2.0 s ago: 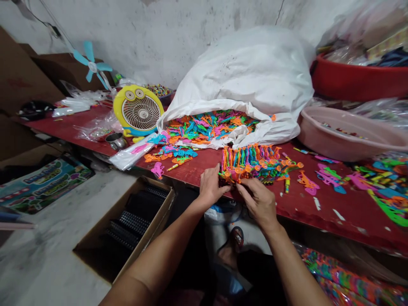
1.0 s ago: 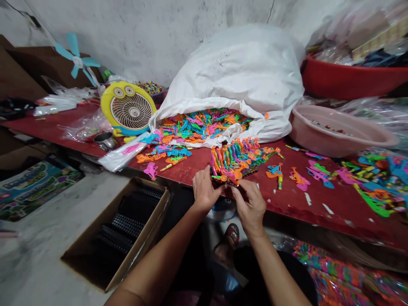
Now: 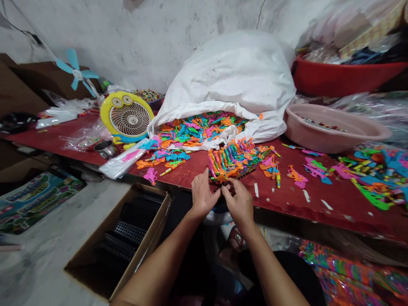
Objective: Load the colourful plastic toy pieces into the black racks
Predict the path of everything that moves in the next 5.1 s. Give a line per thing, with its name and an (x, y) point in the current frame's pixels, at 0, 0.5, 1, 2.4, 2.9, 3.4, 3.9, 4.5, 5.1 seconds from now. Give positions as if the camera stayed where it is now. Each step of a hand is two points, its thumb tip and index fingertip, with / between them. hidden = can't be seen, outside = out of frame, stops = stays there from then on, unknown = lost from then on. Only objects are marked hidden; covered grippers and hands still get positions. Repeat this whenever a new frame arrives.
orange and green toy piece bunch: (228, 177) (258, 160) (273, 163) (273, 163) hidden hidden hidden hidden hidden
left hand: (221, 187)/(209, 168) (223, 187)/(208, 169) (224, 187)/(209, 169) (224, 183)/(213, 171) (224, 182)/(213, 176) (212, 178)/(212, 179) (216, 192)/(215, 192) (225, 187)/(222, 175) (217, 182)/(216, 174)
right hand: (224, 186)/(224, 180) (239, 174)/(242, 175) (282, 172)/(290, 169) (234, 176)/(236, 180) unknown

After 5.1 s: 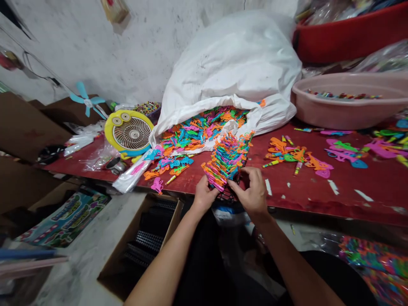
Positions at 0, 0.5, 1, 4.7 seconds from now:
black rack with colourful toy pieces: (228, 165) (227, 166) (228, 163) (235, 153)
left hand: (222, 185)/(220, 176) (219, 183)/(219, 178) (227, 185)/(223, 177) (209, 176)/(208, 169)
right hand: (231, 179)/(239, 171) (230, 178)/(239, 172) (237, 181)/(240, 175) (245, 167)/(249, 162)

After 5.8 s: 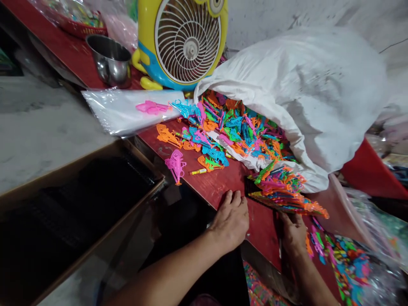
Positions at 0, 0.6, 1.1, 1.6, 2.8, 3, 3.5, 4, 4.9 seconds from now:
black rack with colourful toy pieces: (280, 195) (278, 191) (276, 193) (269, 192) (257, 196) (247, 186) (242, 179) (271, 207) (284, 211)
left hand: (247, 216)/(247, 207) (248, 215)/(248, 206) (248, 216)/(249, 206) (249, 218)/(252, 208) (240, 218)/(241, 215) (228, 206)/(231, 203) (225, 197)/(223, 196) (258, 238)/(257, 231) (313, 214)/(296, 199)
right hand: (279, 210)/(282, 207) (281, 212)/(283, 209) (281, 213)/(282, 206) (276, 224)/(273, 217) (264, 236)/(260, 222) (263, 238)/(260, 224) (263, 238)/(259, 224) (276, 243)/(273, 229) (281, 223)/(274, 215)

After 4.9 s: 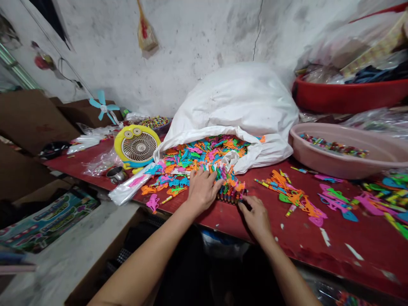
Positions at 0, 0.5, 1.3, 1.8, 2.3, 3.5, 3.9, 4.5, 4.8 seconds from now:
orange and blue toy piece bunch: hidden hidden hidden hidden hidden (242, 181) (240, 179) (281, 175) (279, 178)
left hand: (224, 181)/(220, 178) (234, 189)/(233, 179) (232, 187)/(231, 180) (234, 187)/(231, 180) (232, 186)/(230, 180) (233, 187)/(230, 181) (233, 187)/(231, 180) (231, 191)/(233, 183) (228, 194)/(233, 185)
right hand: (241, 201)/(239, 198) (241, 195)/(240, 196) (242, 195)/(241, 193) (241, 194)/(244, 198) (243, 193)/(250, 201) (242, 191)/(249, 199) (244, 185)/(249, 192) (281, 185)/(287, 190) (241, 205)/(240, 204)

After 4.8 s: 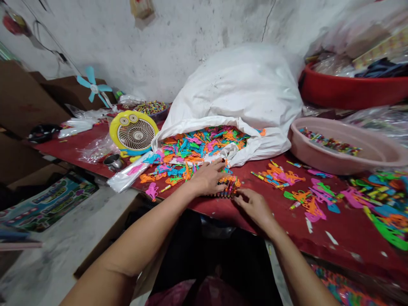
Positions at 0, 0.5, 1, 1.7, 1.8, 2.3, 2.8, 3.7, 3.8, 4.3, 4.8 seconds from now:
orange and green toy piece bunch: (233, 183) (254, 177) (277, 173) stops
pink and orange toy piece bunch: hidden hidden hidden (235, 182) (232, 183) (237, 185) (238, 183) (260, 179) (248, 181) stops
left hand: (227, 187)/(232, 178) (226, 186)/(230, 178) (226, 187)/(230, 174) (225, 187)/(230, 175) (225, 187)/(230, 175) (226, 188)/(231, 177) (226, 187)/(230, 178) (221, 192)/(231, 177) (217, 194)/(227, 179) (216, 191)/(221, 180) (217, 191)/(224, 181)
right hand: (238, 196)/(237, 195) (250, 182)/(249, 189) (268, 185)/(272, 189) (229, 194)/(230, 197) (229, 194)/(231, 199) (229, 196)/(233, 201) (231, 194)/(232, 198) (265, 187)/(269, 193) (268, 189)/(270, 191) (221, 198)/(226, 207) (224, 196)/(225, 200)

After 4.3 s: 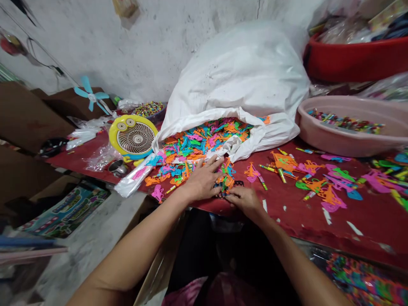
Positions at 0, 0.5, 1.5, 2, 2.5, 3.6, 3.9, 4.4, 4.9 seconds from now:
black rack with colourful toy pieces: (225, 184) (226, 184) (228, 185) (229, 185) (228, 197) (210, 192) (208, 189) (214, 183) (216, 184)
orange and blue toy piece bunch: hidden hidden (233, 176) (234, 179) hidden (263, 170) stops
small orange toy piece bunch: hidden hidden hidden hidden hidden (221, 200) (221, 200) (243, 203) (279, 171)
left hand: (220, 189)/(225, 176) (222, 189)/(228, 177) (227, 182)/(231, 175) (227, 183)/(231, 174) (222, 191)/(233, 185) (203, 199)/(197, 184) (210, 210)/(193, 193) (204, 203)/(199, 183) (209, 202)/(203, 184)
right hand: (227, 196)/(233, 204) (230, 193)/(232, 197) (229, 192)/(235, 178) (230, 189)/(239, 177) unknown

